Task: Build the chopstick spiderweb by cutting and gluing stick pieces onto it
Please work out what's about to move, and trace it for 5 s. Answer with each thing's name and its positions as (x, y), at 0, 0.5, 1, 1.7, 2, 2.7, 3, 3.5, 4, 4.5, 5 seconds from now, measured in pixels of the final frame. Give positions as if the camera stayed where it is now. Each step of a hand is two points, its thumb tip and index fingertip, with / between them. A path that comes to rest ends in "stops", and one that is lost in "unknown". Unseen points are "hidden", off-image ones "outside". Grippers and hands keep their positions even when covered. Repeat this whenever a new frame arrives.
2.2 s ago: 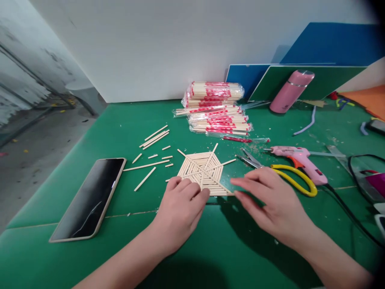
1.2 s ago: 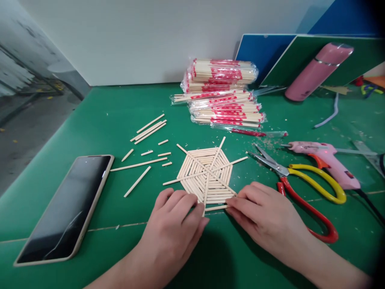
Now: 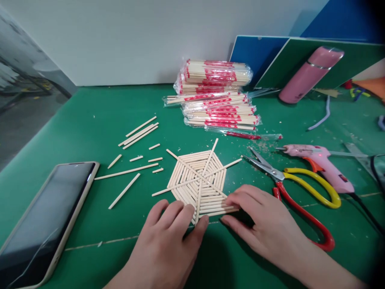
left hand: (196, 234)/(208, 222) (194, 226)/(205, 221) (194, 230)/(207, 220) (203, 239)/(207, 221) (201, 237)/(208, 220) (188, 232)/(205, 219) (190, 230)/(199, 224) (190, 227)/(198, 226) (191, 231)/(199, 227) (190, 230)/(199, 227) (189, 232)/(203, 219)
right hand: (229, 215)/(227, 209) (243, 209)/(236, 209) (242, 207)/(237, 211) (243, 210)/(238, 214) (242, 211)/(236, 214) (242, 211)/(236, 212) stops

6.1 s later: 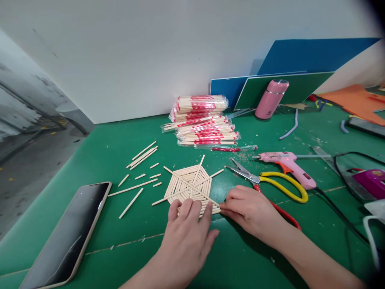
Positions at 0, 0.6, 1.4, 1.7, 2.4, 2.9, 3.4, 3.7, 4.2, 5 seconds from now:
short cut chopstick piece: (214, 212) (205, 216) (207, 216) (207, 217) (205, 216) (205, 216) stops
left hand: (215, 227)/(214, 207) (225, 254)/(226, 256) (221, 241)/(223, 229) (223, 242)/(224, 229) (224, 245)/(226, 231) (221, 242)/(226, 230) (219, 249)/(217, 224) (192, 216)/(195, 213) stops

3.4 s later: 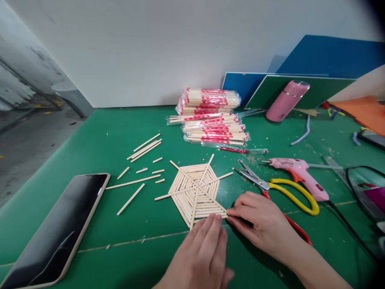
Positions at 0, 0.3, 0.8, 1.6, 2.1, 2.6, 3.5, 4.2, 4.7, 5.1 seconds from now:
short cut chopstick piece: (211, 219) (211, 219) (212, 218) (213, 217) (212, 219) (212, 218) (214, 217) (216, 219) (216, 227) (216, 243)
pink hot glue gun: (298, 169) (298, 169) (298, 169) (298, 169) (298, 169) (298, 169) (298, 169) (296, 168) (317, 154) (288, 191)
left hand: (228, 260)/(224, 230) (198, 219)/(201, 216) (197, 222)/(200, 221) (197, 221)/(201, 219) (192, 217)/(201, 217) (194, 216)/(199, 222) (199, 227)/(204, 219) (200, 227)/(204, 221) (198, 229)/(204, 234) (199, 247)/(205, 252)
right hand: (231, 217)/(226, 219) (231, 216)/(227, 217) (231, 215)/(227, 217) (232, 216)/(229, 219) (232, 216)/(229, 220) (232, 216)/(228, 219) (236, 218)/(228, 213) (304, 181)/(305, 174) (312, 172)/(314, 164) (285, 222)/(272, 213)

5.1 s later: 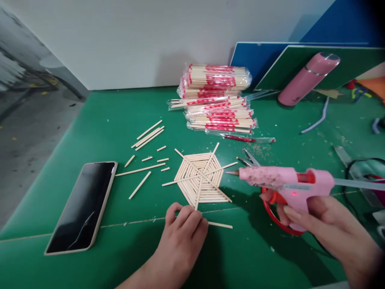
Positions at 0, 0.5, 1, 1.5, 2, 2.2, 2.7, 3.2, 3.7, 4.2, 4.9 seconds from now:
pink hot glue gun: (292, 185) (259, 215) (252, 212) (250, 211) (251, 212) (253, 212) (258, 212) (265, 213) (264, 213) (268, 213) (276, 215)
left hand: (203, 229)/(208, 231) (197, 231)/(204, 225) (198, 232)/(205, 225) (198, 232)/(205, 227) (199, 232)/(205, 226) (198, 232)/(206, 227) (198, 232)/(205, 226) stops
right hand: (284, 212)/(272, 202) (255, 241)/(243, 218) (248, 236)/(238, 214) (248, 235)/(238, 216) (249, 234)/(239, 215) (251, 235)/(241, 220) (256, 236)/(248, 226) (263, 239)/(255, 230) (262, 238)/(253, 230) (266, 238)/(261, 235) (273, 241)/(270, 240)

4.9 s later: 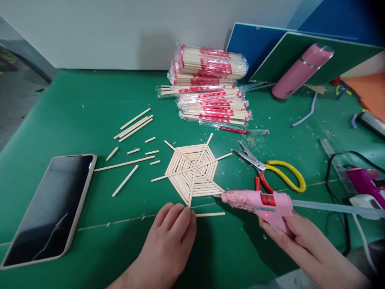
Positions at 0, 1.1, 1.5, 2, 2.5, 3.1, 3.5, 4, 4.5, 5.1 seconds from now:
short cut chopstick piece: (209, 214) (209, 214) (209, 214) (210, 214) (210, 214) (209, 214) (210, 213) (211, 210) (204, 208) (203, 200)
pink hot glue gun: (269, 206) (283, 206) (285, 208) (284, 209) (287, 207) (296, 190) (311, 155) (301, 156) stops
left hand: (191, 226)/(199, 218) (189, 228)/(200, 217) (190, 227)/(199, 217) (190, 227)/(199, 217) (189, 229)/(198, 218) (192, 225)/(199, 217) (195, 224)/(198, 220) (195, 218)/(199, 222) (190, 208)/(197, 205) (191, 205)/(197, 196)
right hand: (267, 231)/(263, 230) (279, 232)/(273, 233) (280, 235)/(274, 229) (280, 234)/(276, 229) (281, 236)/(275, 227) (288, 211)/(291, 217) (306, 168)/(307, 166) (230, 207)/(223, 205) (216, 206)/(214, 209) (216, 201)/(210, 202)

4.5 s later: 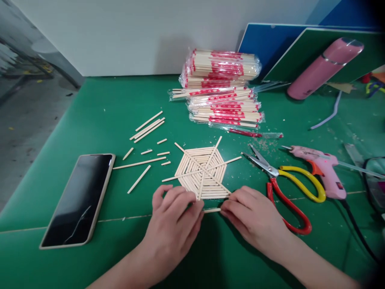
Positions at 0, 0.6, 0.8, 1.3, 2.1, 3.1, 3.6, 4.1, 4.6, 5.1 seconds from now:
short cut chopstick piece: (213, 210) (212, 202) (211, 201) (212, 199) (217, 199) stops
left hand: (199, 209)/(206, 207) (200, 206)/(206, 197) (200, 208)/(206, 198) (199, 209)/(204, 202) (202, 208)/(203, 202) (202, 206)/(204, 204) stops
right hand: (225, 209)/(223, 212) (225, 204)/(219, 204) (225, 203)/(218, 204) (222, 201)/(218, 203) (241, 202)/(237, 200) (238, 199)/(236, 202) (238, 199)/(237, 204) (238, 199)/(236, 204) (238, 198)/(236, 203) (237, 198)/(236, 200)

